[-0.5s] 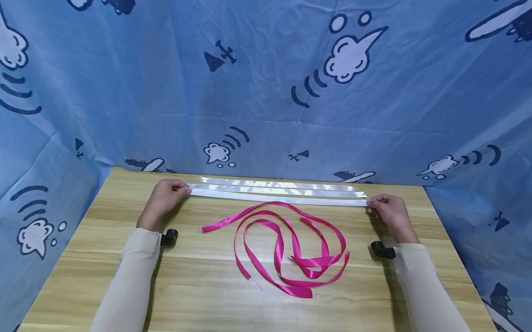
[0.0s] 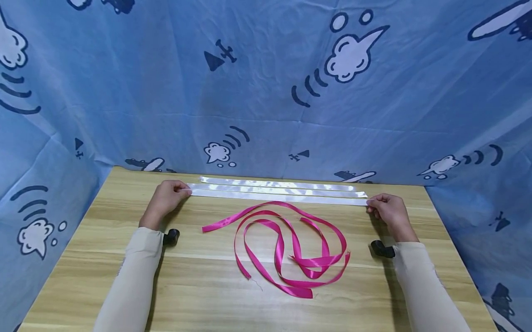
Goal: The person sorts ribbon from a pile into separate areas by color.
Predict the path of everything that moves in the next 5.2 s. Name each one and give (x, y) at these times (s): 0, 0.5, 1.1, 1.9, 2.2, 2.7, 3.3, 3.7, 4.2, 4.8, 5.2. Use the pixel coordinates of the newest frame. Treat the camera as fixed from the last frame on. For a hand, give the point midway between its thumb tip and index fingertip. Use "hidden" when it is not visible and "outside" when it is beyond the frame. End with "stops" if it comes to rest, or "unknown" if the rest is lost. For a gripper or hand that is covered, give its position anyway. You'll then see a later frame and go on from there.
pink satin ribbon: (292, 207) (292, 207) (292, 207) (292, 207) (292, 207) (292, 207) (294, 211) (296, 216) (296, 218) (296, 224) (295, 227)
left hand: (199, 191) (199, 192) (192, 185) (249, 187) (267, 190) (287, 199) (299, 208) (300, 212) (301, 215) (295, 223) (291, 224)
right hand: (376, 201) (377, 200) (391, 200) (368, 194) (355, 196) (332, 204) (314, 212) (310, 217) (309, 220) (313, 221) (317, 224)

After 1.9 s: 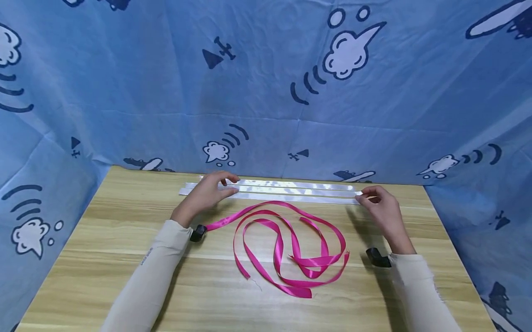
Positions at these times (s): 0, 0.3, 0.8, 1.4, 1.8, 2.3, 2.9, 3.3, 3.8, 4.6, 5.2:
pink satin ribbon: (291, 207) (291, 207) (291, 207) (292, 207) (294, 214) (295, 216) (294, 221) (293, 222) (294, 218) (286, 217) (282, 216)
left hand: (248, 186) (266, 189) (286, 198) (298, 207) (299, 212) (300, 214) (294, 223) (290, 223) (280, 218) (250, 216) (226, 216)
right hand: (368, 193) (354, 195) (331, 203) (313, 212) (309, 216) (308, 219) (312, 221) (316, 223) (329, 221) (340, 221) (357, 220)

